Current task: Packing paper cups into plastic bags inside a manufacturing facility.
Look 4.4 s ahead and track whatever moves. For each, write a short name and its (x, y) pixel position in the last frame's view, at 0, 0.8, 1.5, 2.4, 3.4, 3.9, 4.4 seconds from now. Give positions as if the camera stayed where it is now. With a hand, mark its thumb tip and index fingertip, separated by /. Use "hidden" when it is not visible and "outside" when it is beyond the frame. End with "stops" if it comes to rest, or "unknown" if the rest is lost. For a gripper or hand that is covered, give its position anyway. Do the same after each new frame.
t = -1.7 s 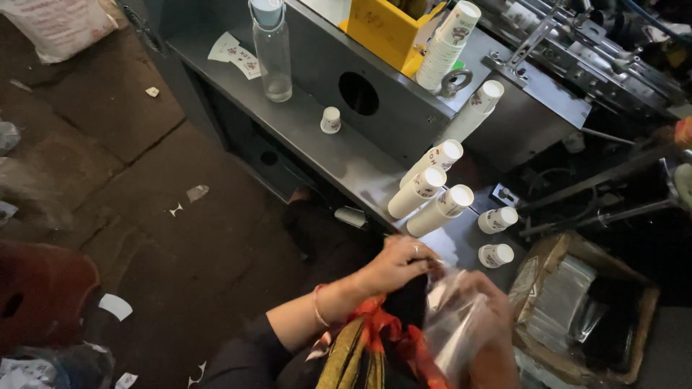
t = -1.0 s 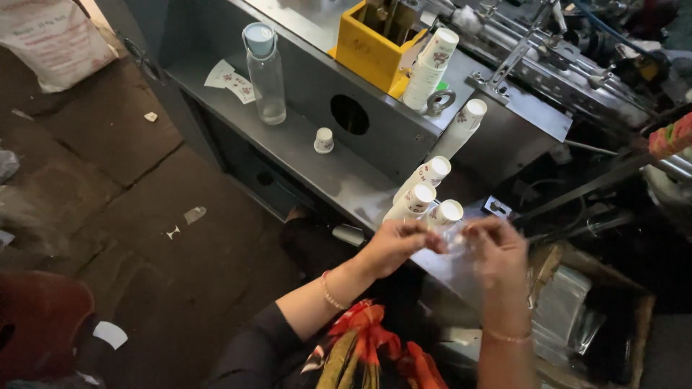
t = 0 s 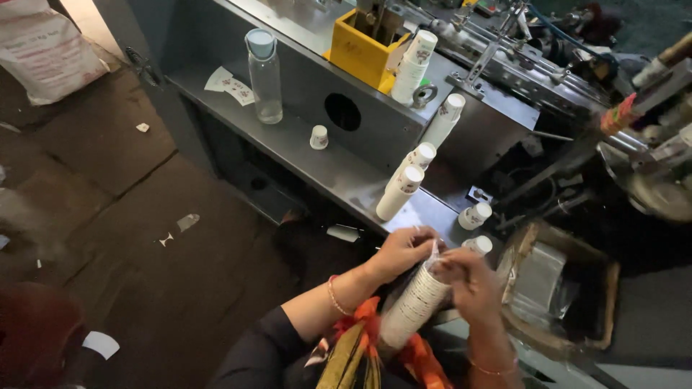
stack of white paper cups: (398, 193) (403, 192) (382, 201) (392, 209) (393, 207) (400, 203) (400, 203)
stack of white paper cups: (413, 163) (413, 163) (412, 170) (414, 223) (410, 221) (422, 220) (422, 220)
left hand: (434, 244)/(439, 243) (398, 206)/(390, 207) (377, 226)/(376, 200) (381, 236)/(384, 214) (380, 233)/(383, 213) (370, 236)/(372, 231) (427, 260)/(428, 263)
right hand: (454, 264)/(452, 258) (581, 384)/(587, 385) (404, 203)/(412, 176) (399, 240)/(420, 226) (427, 214)/(429, 207) (524, 300)/(522, 289) (575, 264)/(569, 267)

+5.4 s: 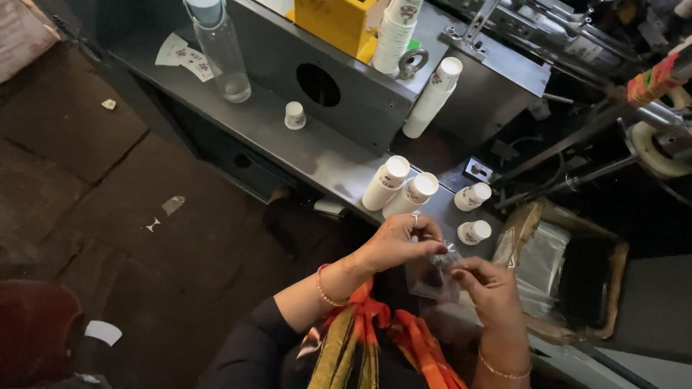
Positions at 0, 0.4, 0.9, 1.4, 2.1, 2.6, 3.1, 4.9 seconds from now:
stack of white paper cups: (411, 196) (411, 196) (411, 196) (411, 196) (412, 199) (398, 218) (425, 279) hidden
clear plastic bag: (435, 276) (436, 281) (429, 274) (429, 278) (477, 200) (407, 214) (430, 271) hidden
left hand: (441, 249)/(440, 243) (436, 249)/(426, 252) (430, 247)/(430, 236) (423, 265)/(416, 262) (396, 196)/(396, 198) (384, 210)/(384, 210) (451, 223)/(462, 224) (378, 143)/(388, 154)
right hand: (462, 273)/(452, 268) (455, 277)/(450, 275) (449, 259)/(447, 252) (421, 244)/(421, 247) (430, 178)/(424, 184) (410, 202)/(410, 200) (471, 229)/(477, 226) outside

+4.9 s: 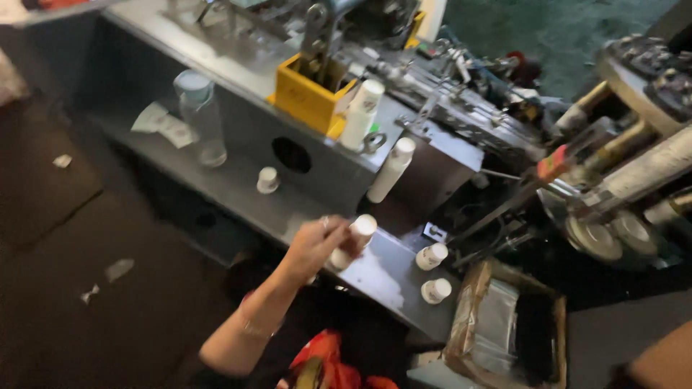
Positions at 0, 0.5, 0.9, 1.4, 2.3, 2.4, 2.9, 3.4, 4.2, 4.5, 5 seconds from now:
stack of white paper cups: (353, 240) (353, 240) (353, 240) (353, 240) (353, 240) (353, 240) (353, 240) (353, 240) (349, 255) stops
long stack of white paper cups: hidden (391, 291) (389, 285) (387, 269) (377, 262) (376, 261) (362, 262) (367, 237) stops
stack of white paper cups: hidden hidden hidden hidden hidden hidden hidden (447, 260) (367, 273) stops
tall stack of white paper cups: (390, 170) (390, 170) (390, 170) (390, 170) (390, 170) (390, 170) (390, 170) (390, 170) (390, 170) (390, 170) (391, 187)
left hand: (347, 230)/(356, 240) (342, 257)/(342, 251) (371, 311)/(364, 290) (361, 296)/(348, 293) (358, 284)/(367, 276) (359, 284)/(367, 276) (366, 282)/(368, 275) (363, 299)/(364, 293) (345, 281)/(343, 258) (344, 280)/(340, 257) (343, 280)/(338, 258)
right hand: (596, 246)/(608, 215) (444, 313)/(450, 293) (409, 299)/(416, 268) (382, 285)/(395, 255) (387, 275)/(405, 251) (386, 273)/(404, 249) (391, 271)/(410, 247) (435, 269)/(455, 252) (366, 290)/(371, 271) (396, 282)/(395, 264) (367, 211)/(381, 196)

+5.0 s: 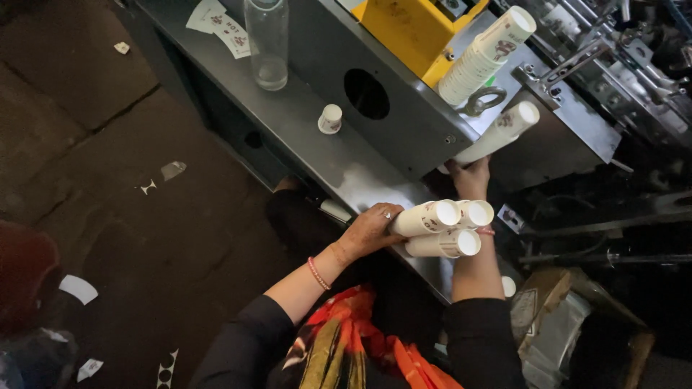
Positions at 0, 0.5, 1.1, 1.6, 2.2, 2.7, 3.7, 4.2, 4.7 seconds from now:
tall stack of white paper cups: (492, 137) (577, 254) (534, 248) (528, 241) (603, 297) (462, 267) (473, 268) (470, 266) (463, 263)
short stack of paper cups: hidden hidden hidden hidden hidden hidden hidden (542, 266) (500, 242)
left hand: (405, 238)/(405, 213) (400, 232)/(399, 209) (410, 244)/(421, 232) (423, 250)/(440, 244) (422, 252)/(432, 247) (407, 251)/(406, 248) (442, 283)/(462, 277) (447, 283)/(461, 275) (396, 276)/(412, 265)
right hand: (448, 160)/(470, 144) (511, 253)/(534, 233) (462, 251)/(487, 231) (456, 249)/(481, 226) (515, 274)/(544, 257) (428, 275)/(441, 261) (476, 280)/(500, 258) (513, 267)/(538, 247) (510, 259)/(520, 228)

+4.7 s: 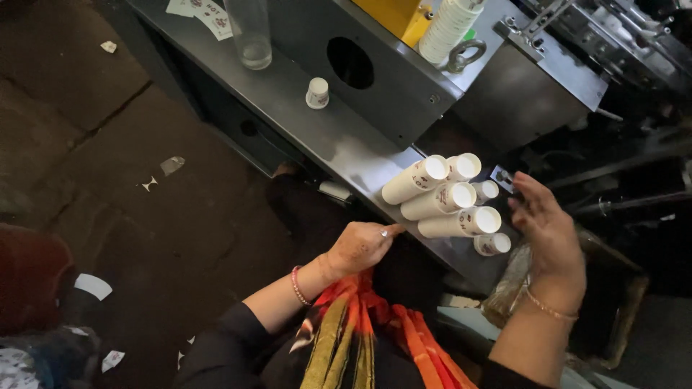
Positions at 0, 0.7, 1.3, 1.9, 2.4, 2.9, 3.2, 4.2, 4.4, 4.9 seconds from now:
tall stack of white paper cups: (458, 223) (417, 298) (429, 304) (430, 305) (436, 304) (439, 303) (437, 305) (464, 294) (474, 294) (489, 299)
left hand: (393, 239)/(407, 226) (419, 296)/(430, 285) (421, 318)/(426, 292) (415, 323)/(421, 292) (411, 324)/(418, 293) (406, 325)/(413, 292) (402, 321)/(405, 296) (429, 309)/(428, 274) (426, 306)/(431, 272) (432, 308)/(435, 267)
right hand: (503, 213)/(511, 182) (391, 331)/(394, 302) (446, 317)/(441, 282) (448, 321)/(446, 285) (442, 323)/(446, 284) (440, 323)/(448, 284) (438, 322)/(450, 285) (459, 311)/(474, 280) (471, 309)/(489, 278) (479, 312)/(492, 279)

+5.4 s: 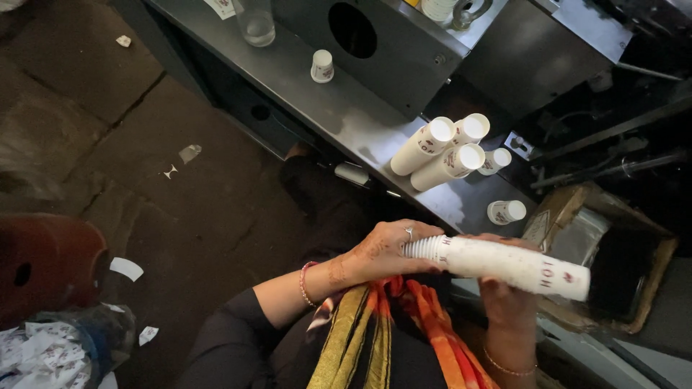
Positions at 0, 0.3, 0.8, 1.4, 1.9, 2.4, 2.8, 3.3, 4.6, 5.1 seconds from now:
stack of white paper cups: (422, 147) (422, 147) (422, 147) (422, 147) (422, 147) (422, 147) (422, 147) (422, 147) (422, 147) (416, 133)
tall stack of white paper cups: (496, 263) (507, 262) (514, 269) (519, 274) (534, 286) (541, 299) (516, 300) (509, 302) (493, 233) (443, 175)
left hand: (434, 269)/(442, 233) (436, 270)/(443, 232) (434, 261)/(441, 228) (442, 274)/(454, 232) (434, 255)/(444, 225) (432, 257)/(442, 251) (420, 244)/(427, 245) (428, 249)/(433, 249) (434, 194)/(426, 193) (405, 169)/(404, 148)
right hand: (487, 281)/(497, 244) (469, 273)/(487, 240) (489, 279)/(512, 247) (497, 279)/(521, 249) (475, 277)/(512, 251) (481, 277)/(519, 260) (473, 288)/(513, 269) (466, 277)/(498, 265) (455, 230)/(473, 214) (418, 190)/(429, 177)

